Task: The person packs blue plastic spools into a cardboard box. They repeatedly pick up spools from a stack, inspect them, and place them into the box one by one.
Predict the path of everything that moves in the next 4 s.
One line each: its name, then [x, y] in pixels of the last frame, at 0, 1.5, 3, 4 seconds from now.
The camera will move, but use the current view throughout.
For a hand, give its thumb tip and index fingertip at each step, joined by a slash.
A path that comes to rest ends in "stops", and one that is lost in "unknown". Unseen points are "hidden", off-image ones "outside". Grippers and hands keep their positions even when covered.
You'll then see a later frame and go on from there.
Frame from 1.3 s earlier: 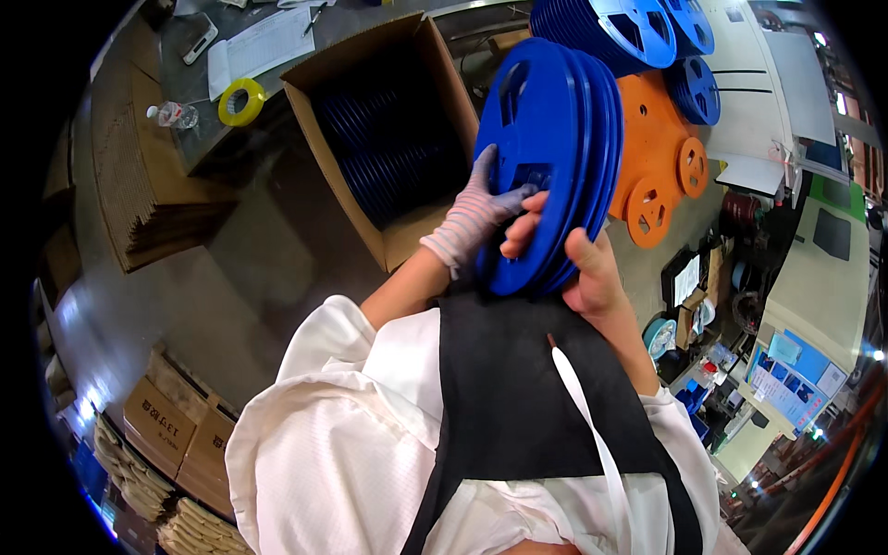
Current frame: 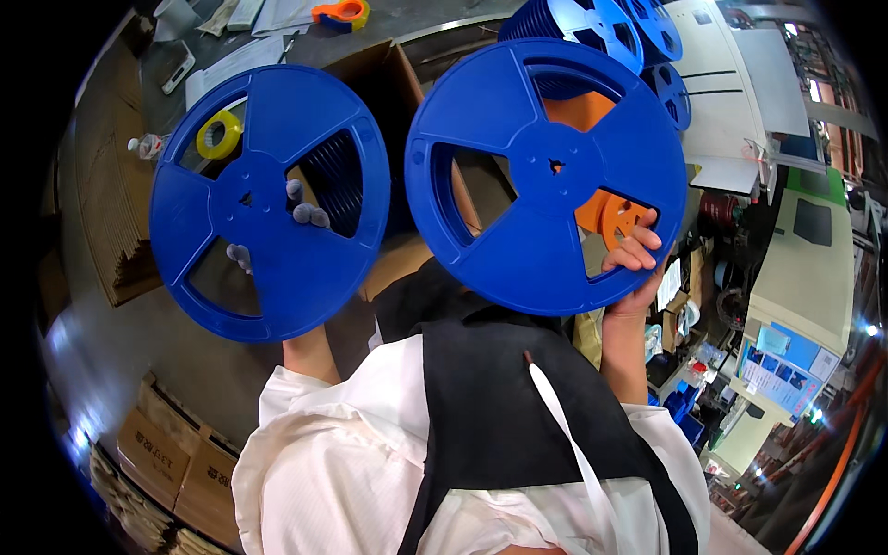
blue plastic spool: [264, 201] [350, 193] [414, 185] [308, 212]
blue plastic spool: [549, 169] [349, 182] [416, 176] [320, 207]
blue plastic spool: [552, 175] [561, 174] [419, 165] [331, 202]
left hand: [235, 251]/[288, 183] [312, 227]/[384, 191] [447, 204]/[448, 181] [334, 203]/[325, 196]
right hand: [674, 241]/[649, 211] [660, 220]/[630, 194] [515, 243]/[526, 186] [514, 250]/[503, 248]

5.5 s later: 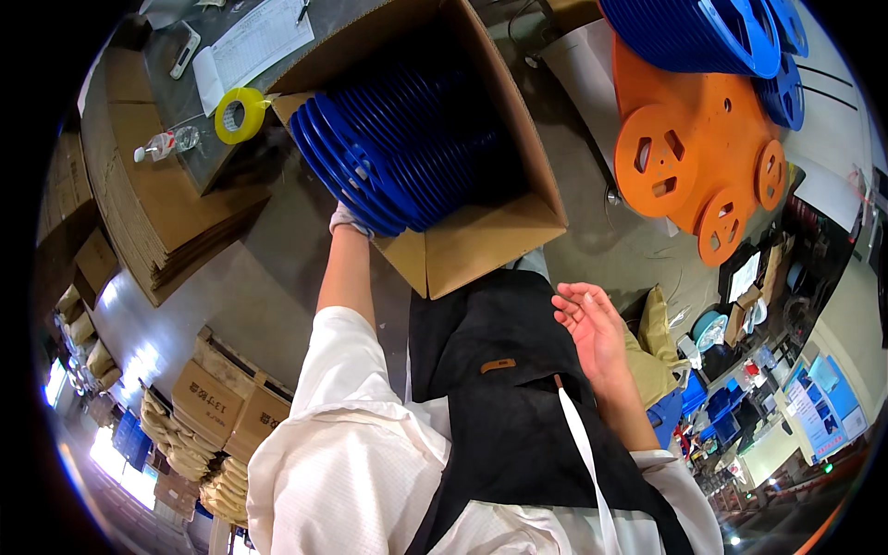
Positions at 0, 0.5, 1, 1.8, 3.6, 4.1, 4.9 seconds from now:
blue plastic spool: [337, 172] [352, 161] hidden hidden hidden hidden hidden
blue plastic spool: [742, 22] [742, 22] [742, 22] [742, 22] [741, 16] [562, 84] [478, 187]
left hand: [350, 171]/[354, 159] [345, 172]/[354, 159] [404, 260]/[409, 258] [442, 268]/[444, 260] [435, 307]/[433, 299] [277, 287]/[200, 282] [269, 295]/[222, 275]
right hand: [589, 293]/[576, 287] [590, 294]/[576, 288] [612, 286]/[593, 278] [712, 60]/[737, 42] [733, 47]/[731, 41] [788, 178]/[758, 202] [729, 226]/[710, 276]

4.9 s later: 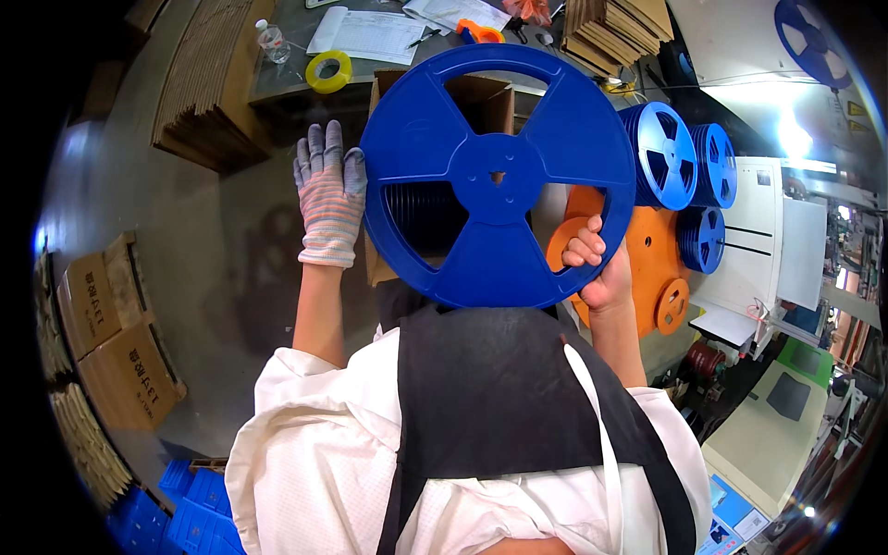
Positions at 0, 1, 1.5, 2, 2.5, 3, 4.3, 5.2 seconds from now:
blue plastic spool: [497, 176] [485, 188] [483, 202] [491, 202] [494, 206] [501, 206] [499, 159] [443, 170]
left hand: [359, 155]/[333, 126] [489, 144]/[467, 142] [541, 246]/[540, 187] [515, 218]/[510, 165] [538, 255]/[548, 204] [471, 193]/[459, 148] [472, 197]/[435, 151] [391, 193]/[476, 169]
right hand: [610, 217]/[599, 227] [599, 216]/[586, 232] [589, 226]/[579, 239] [590, 239]/[583, 251] [590, 242]/[584, 254] [596, 243]/[589, 256] [618, 194]/[587, 206] [610, 208]/[590, 172]

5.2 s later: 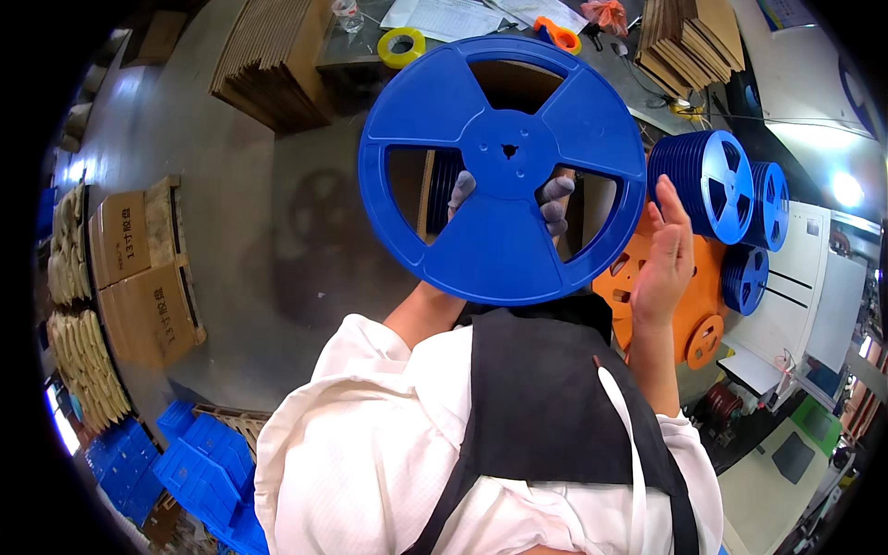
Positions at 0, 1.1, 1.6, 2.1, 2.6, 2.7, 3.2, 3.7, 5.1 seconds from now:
blue plastic spool: [505, 161] [442, 245] [427, 186] [420, 155] [450, 141] stops
open cardboard box: [506, 173] [506, 173] [506, 173] [506, 173] [491, 165] [491, 169] [495, 188] [499, 196] [498, 178]
left hand: [463, 169]/[553, 160] [455, 245]/[453, 240] [442, 183]/[439, 180] [437, 151]/[438, 154] [427, 204]/[412, 188] [421, 202]/[411, 193] [421, 229]/[412, 224] [419, 238]/[411, 228] [399, 264]/[394, 254]
right hand: [681, 225]/[664, 185] [471, 189]/[473, 170] [459, 156]/[451, 134] unknown

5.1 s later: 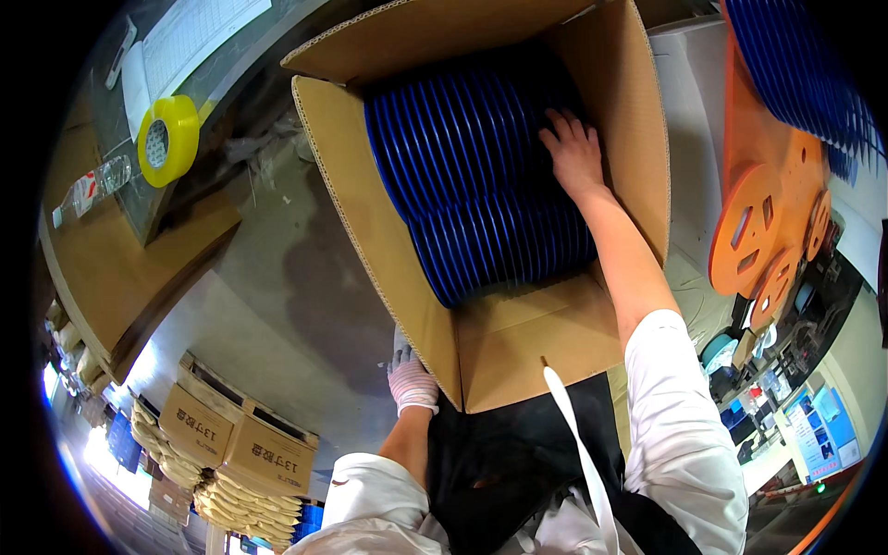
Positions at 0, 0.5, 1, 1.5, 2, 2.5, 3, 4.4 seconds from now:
right hand: [555, 145]/[546, 132] [536, 144]/[533, 139] [519, 152]/[513, 145] [500, 151]/[497, 148] [480, 152]/[474, 151] [461, 160]/[461, 155] [456, 164]/[451, 162] [412, 188]/[412, 175]

